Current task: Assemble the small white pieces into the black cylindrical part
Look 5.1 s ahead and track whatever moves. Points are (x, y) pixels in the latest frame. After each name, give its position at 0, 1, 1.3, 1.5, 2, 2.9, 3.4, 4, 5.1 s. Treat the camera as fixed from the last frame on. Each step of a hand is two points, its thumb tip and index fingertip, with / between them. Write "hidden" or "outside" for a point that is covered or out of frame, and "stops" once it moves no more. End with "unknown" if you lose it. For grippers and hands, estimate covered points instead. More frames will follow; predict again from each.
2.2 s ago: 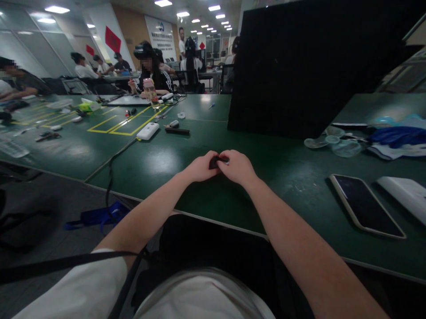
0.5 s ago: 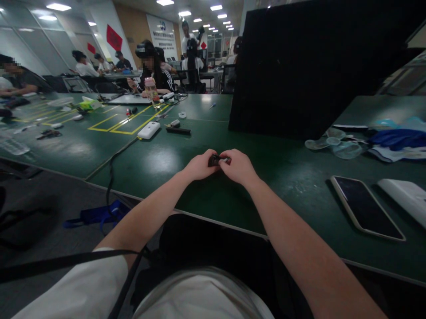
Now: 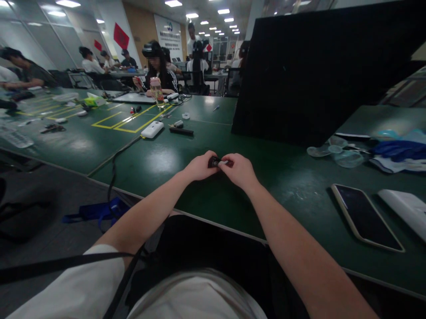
black padlock-like part: (214, 162) (154, 143) (181, 146) (207, 151) (220, 150) (216, 145) (222, 160) (220, 158) (223, 155)
small silver-white keys: (223, 163) (162, 158) (182, 158) (192, 159) (222, 163) (229, 163) (230, 155) (227, 156) (237, 152)
left hand: (217, 169)/(216, 158) (158, 145)/(152, 138) (184, 146)/(179, 140) (210, 152)/(205, 145) (216, 144)/(219, 146) (217, 143)/(214, 142) (229, 165)/(229, 155) (227, 162)/(226, 153) (229, 160)/(226, 152)
right hand: (220, 164)/(220, 161) (215, 169)/(216, 166) (212, 169)/(215, 164) (208, 175)/(218, 158) (218, 172)/(220, 162) (226, 167)/(228, 160) (228, 157)/(230, 152) (227, 159)/(224, 154) (235, 152)/(234, 144)

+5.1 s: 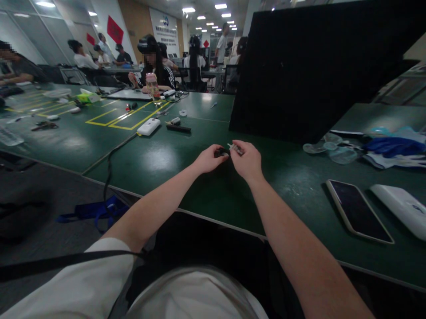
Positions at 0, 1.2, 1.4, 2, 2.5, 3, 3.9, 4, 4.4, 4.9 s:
black padlock-like part: (221, 152) (221, 155) (222, 156) (223, 156) (187, 153) (153, 152) (199, 152) (199, 148) (204, 151) (230, 156)
small silver-white keys: (236, 149) (231, 156) (231, 158) (232, 159) (198, 156) (162, 155) (209, 147) (212, 150) (216, 156) hidden
left hand: (227, 157)/(224, 149) (228, 161)/(226, 150) (227, 161)/(226, 150) (227, 164)/(226, 151) (193, 160)/(193, 147) (153, 160)/(159, 150) (200, 154)/(200, 146) (202, 151)/(200, 143) (207, 154)/(205, 146) (234, 154)/(229, 150)
right hand: (233, 149)/(232, 141) (227, 155)/(233, 164) (232, 145)/(238, 161) (232, 152)/(239, 162) (243, 142)/(243, 161) (228, 153)/(233, 168) (221, 159)/(224, 156) (223, 158)/(225, 155) (225, 160)/(224, 153) (240, 160)/(238, 158)

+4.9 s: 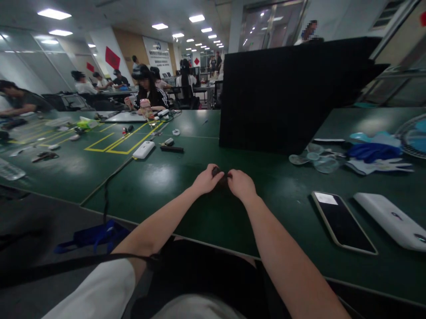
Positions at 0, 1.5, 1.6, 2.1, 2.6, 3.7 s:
black padlock-like part: (218, 174) (205, 178) (204, 179) (206, 178) (210, 179) (203, 175)
small silver-white keys: hidden (208, 180) (208, 178) (210, 179) (217, 176) (214, 176)
left hand: (221, 172)/(217, 168) (208, 186)/(207, 173) (208, 187)/(208, 174) (210, 182)/(208, 172) (213, 185)/(211, 176) (206, 182)/(205, 172)
right hand: (227, 177)/(226, 174) (209, 180)/(211, 170) (209, 179)/(214, 172) (218, 173)/(218, 171) (217, 168)/(216, 173) (232, 164)/(231, 175)

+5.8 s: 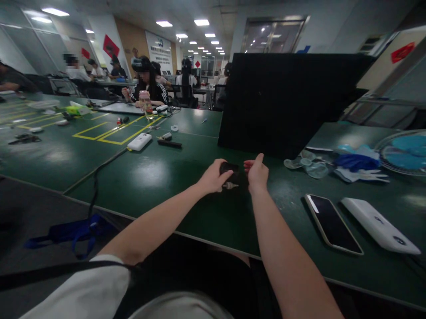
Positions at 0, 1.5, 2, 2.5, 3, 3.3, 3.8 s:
black padlock-like part: (228, 169) (205, 173) stops
small silver-white keys: (230, 185) (241, 195) (224, 165) (212, 176) stops
left hand: (228, 170)/(225, 163) (207, 178)/(206, 167) stops
right hand: (254, 153)/(240, 161) (237, 195)/(235, 181) (221, 166)/(220, 165) (231, 163)/(228, 170) (233, 163)/(231, 174) stops

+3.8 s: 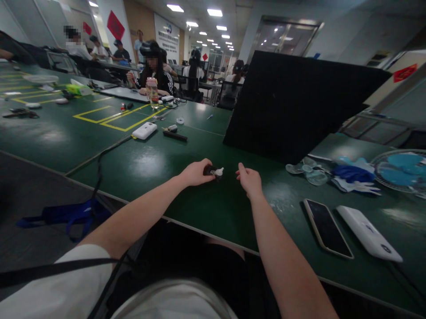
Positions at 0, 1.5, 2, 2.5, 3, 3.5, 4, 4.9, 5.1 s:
black padlock-like part: (210, 171) (236, 175) (205, 154) (209, 161) (210, 170) (215, 174) (213, 171) stops
small silver-white keys: (219, 172) hidden (223, 181) (224, 177) (224, 172) (230, 182) (228, 179) (222, 175) (222, 176)
left hand: (213, 177)/(211, 166) (237, 180)/(234, 169) (208, 157)/(204, 151) (210, 166)/(206, 157) (214, 174)/(213, 164) (217, 180)/(219, 169) (215, 175)/(215, 165) (215, 178)/(216, 167) (215, 179)/(216, 167)
right hand: (240, 164)/(237, 174) (264, 158)/(250, 167) (229, 172)/(231, 168) (224, 183)/(227, 178) (226, 174)/(222, 172) (226, 170)/(229, 173) (227, 183)/(230, 182) (224, 174)/(224, 176) (230, 165)/(230, 180)

